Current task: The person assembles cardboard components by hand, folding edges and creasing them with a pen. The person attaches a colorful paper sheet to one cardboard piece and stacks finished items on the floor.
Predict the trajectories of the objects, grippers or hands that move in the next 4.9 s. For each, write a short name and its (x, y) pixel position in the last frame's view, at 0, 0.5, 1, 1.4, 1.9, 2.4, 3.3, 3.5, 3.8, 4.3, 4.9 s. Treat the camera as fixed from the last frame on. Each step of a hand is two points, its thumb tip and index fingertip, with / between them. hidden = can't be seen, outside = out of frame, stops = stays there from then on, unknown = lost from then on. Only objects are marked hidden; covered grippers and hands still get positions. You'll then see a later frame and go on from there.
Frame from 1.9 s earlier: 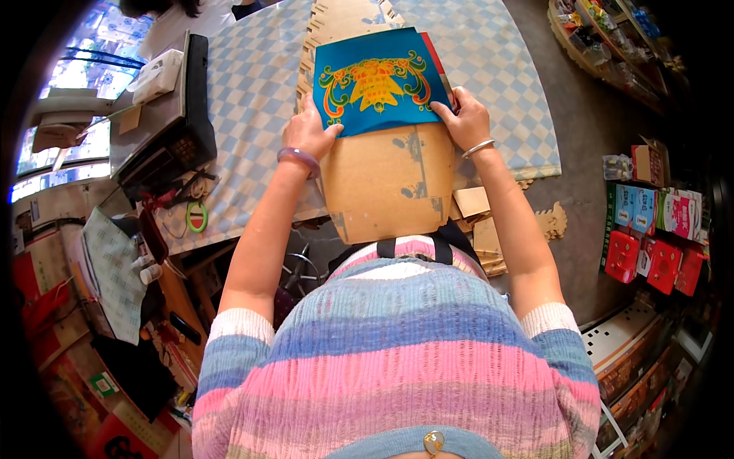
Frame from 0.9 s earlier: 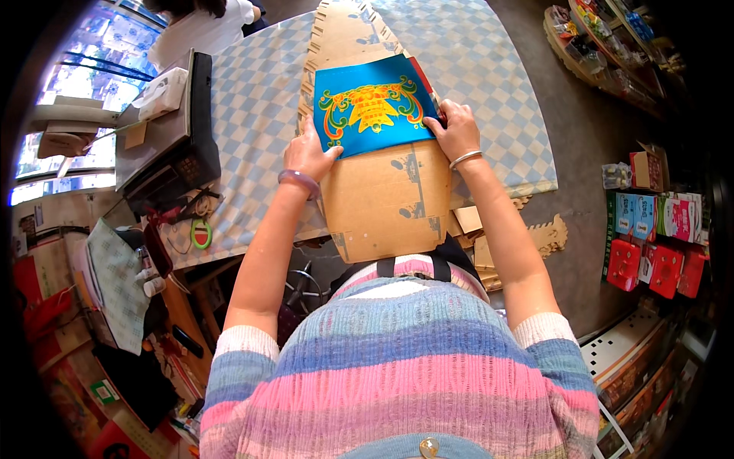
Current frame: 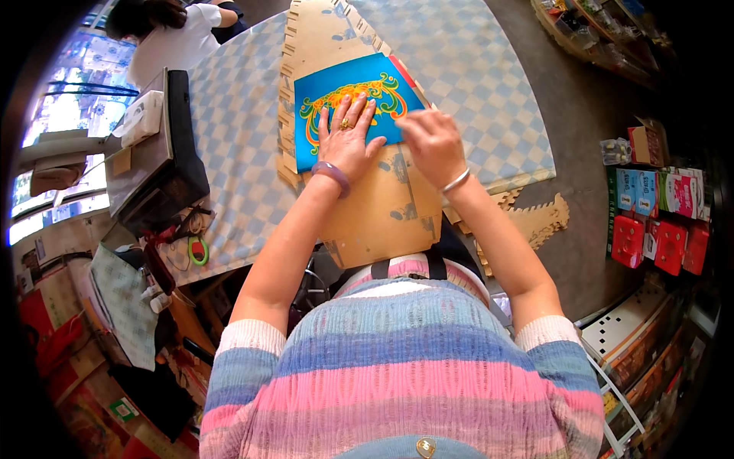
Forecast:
notched cardboard cutout with blue printed flap: (351, 88) (355, 87) (349, 79) (349, 80) (348, 77) (343, 76) (347, 78) (345, 87) (345, 83) (243, 110) (426, 113)
right hand: (407, 137)/(403, 123) (418, 161)/(406, 140) (373, 119)/(361, 95) (360, 121)/(351, 95) (400, 116)/(387, 96) (396, 146)/(386, 95) (392, 130)/(386, 95) (400, 106)/(406, 75) (419, 106)/(425, 92) (283, 205)/(253, 212) (413, 183)/(403, 175)

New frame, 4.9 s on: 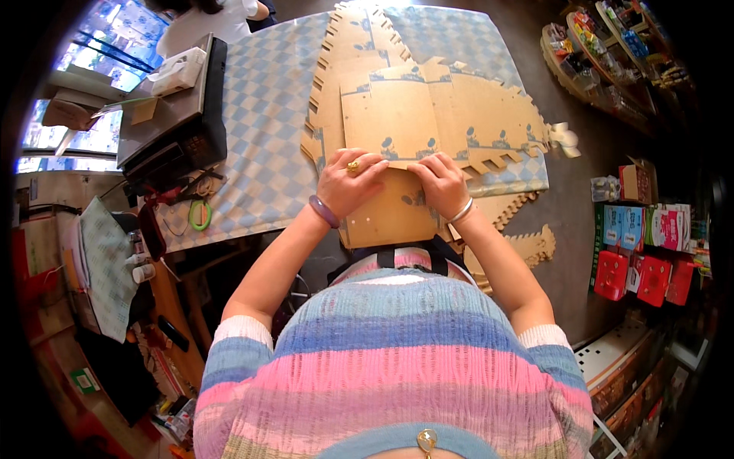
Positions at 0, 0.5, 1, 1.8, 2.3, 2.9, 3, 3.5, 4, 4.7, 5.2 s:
left hand: (378, 179)/(385, 165) (371, 172)/(381, 163) (373, 155)/(363, 147) (406, 155)/(416, 134) (399, 161)/(412, 139) unknown
right hand: (422, 177)/(415, 168) (417, 173)/(414, 166) (411, 165)/(419, 160) (431, 167)/(434, 152) (438, 169)/(436, 156) (420, 174)/(414, 166) (418, 171)/(417, 166) (412, 176)/(416, 172) (413, 176)/(417, 173) (397, 175)/(399, 182) (436, 153)/(431, 159)

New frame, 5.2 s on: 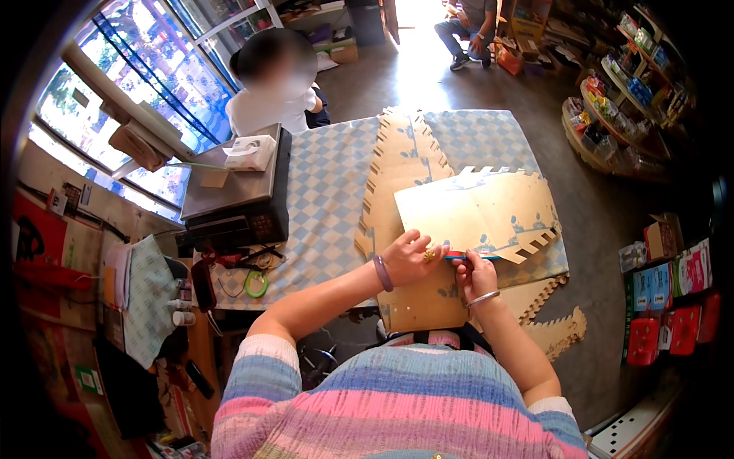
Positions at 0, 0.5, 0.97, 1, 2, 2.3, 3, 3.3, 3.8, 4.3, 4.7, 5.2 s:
notched cardboard cutout with blue printed flap: (479, 213) (479, 217) (474, 220) (474, 220) (575, 207) (627, 290) (576, 319) (578, 334) (535, 345) (528, 346) stops
left hand: (432, 256)/(445, 246) (418, 240)/(400, 221) (420, 255)/(421, 253) (420, 256)/(421, 253) (428, 278)/(431, 256) (424, 273)/(430, 252) (393, 252)/(398, 236) (386, 251)/(390, 234) (380, 249)/(385, 234) (408, 271)/(412, 252) (425, 271)/(430, 251) (429, 273)/(433, 254)
right hand: (469, 249)/(465, 254) (475, 248)/(471, 255) (472, 256)/(466, 267) (474, 256)/(468, 268) (589, 252)/(588, 248) (640, 346)/(642, 337) (605, 336)/(605, 335) (600, 356)/(603, 354) (518, 385)/(516, 388) (559, 298)/(561, 288) (481, 229)/(476, 223) (483, 229)/(481, 225)

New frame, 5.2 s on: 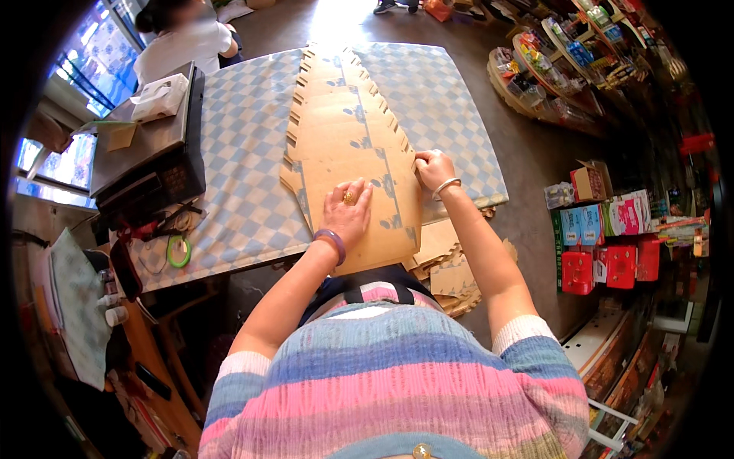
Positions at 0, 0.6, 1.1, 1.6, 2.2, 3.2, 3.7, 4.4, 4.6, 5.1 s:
right hand: (418, 159)/(415, 154) (415, 162)/(407, 160) (414, 156)/(413, 151) (410, 159)/(408, 158) (410, 164)/(409, 163) (413, 167)/(405, 162) (429, 142)/(417, 135) (427, 140)/(419, 126) (424, 141)/(416, 126) (426, 148)/(421, 128)

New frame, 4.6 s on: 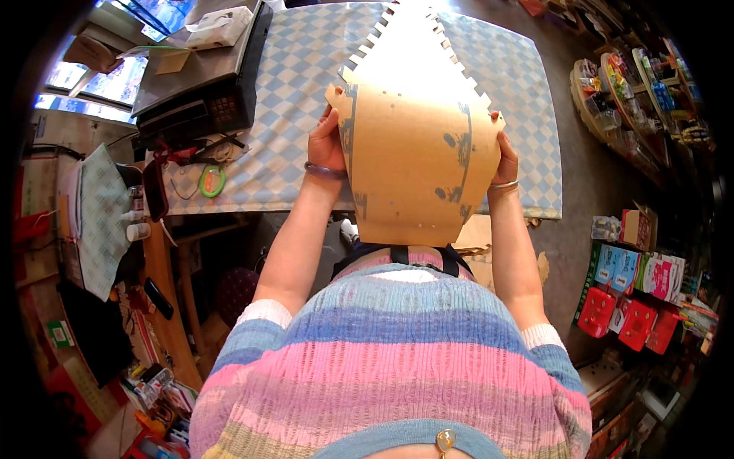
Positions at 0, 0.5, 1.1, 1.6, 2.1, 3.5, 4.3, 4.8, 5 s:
notched cardboard cutout with blue printed flap: (413, 112) (416, 118) (408, 130) (412, 130) (412, 127) (416, 95) (419, 100) stops
left hand: (335, 111)/(341, 90) (353, 121)/(354, 112) (351, 138)/(350, 131) (351, 153)/(365, 143) (355, 143)/(363, 126) (366, 138)/(349, 114) (366, 141)/(352, 119) stops
right hand: (495, 132)/(490, 114) (494, 140)/(495, 118) (469, 159)/(464, 154) (467, 162)/(465, 157) (464, 164)/(464, 156) (464, 64)/(461, 62) (455, 86)/(457, 90) (457, 92)/(458, 98) (458, 94)/(458, 100)

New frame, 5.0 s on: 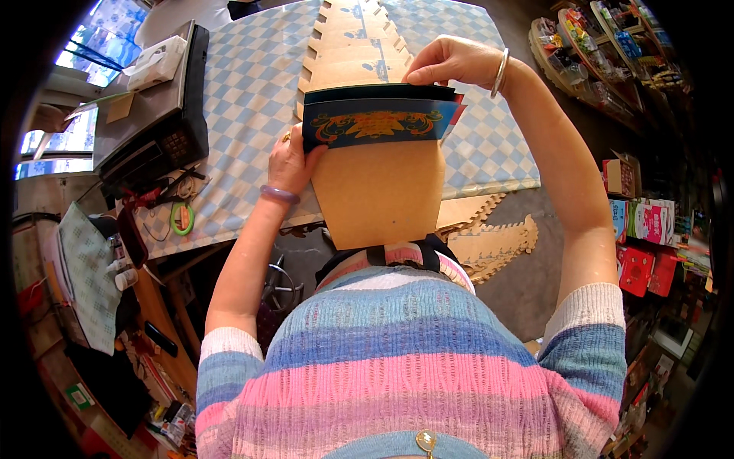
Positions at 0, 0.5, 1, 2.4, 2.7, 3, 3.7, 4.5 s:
notched cardboard cutout with blue printed flap: (374, 96) (372, 92) (367, 84) (360, 85) (363, 87) (359, 89) (364, 86) (365, 88)
left hand: (323, 146)/(308, 128) (309, 154)/(307, 130) (321, 143)/(313, 132) (321, 130)/(294, 120) (321, 131)/(294, 122) (319, 133)/(292, 123) (381, 125)/(388, 96) (386, 131)/(387, 98)
right hand: (407, 83)/(410, 87) (404, 73)/(405, 75) (455, 83)/(451, 49) (417, 109)/(433, 110) (414, 111)/(431, 113) (412, 109)/(426, 107) (409, 116)/(429, 107) (406, 125)/(425, 88)

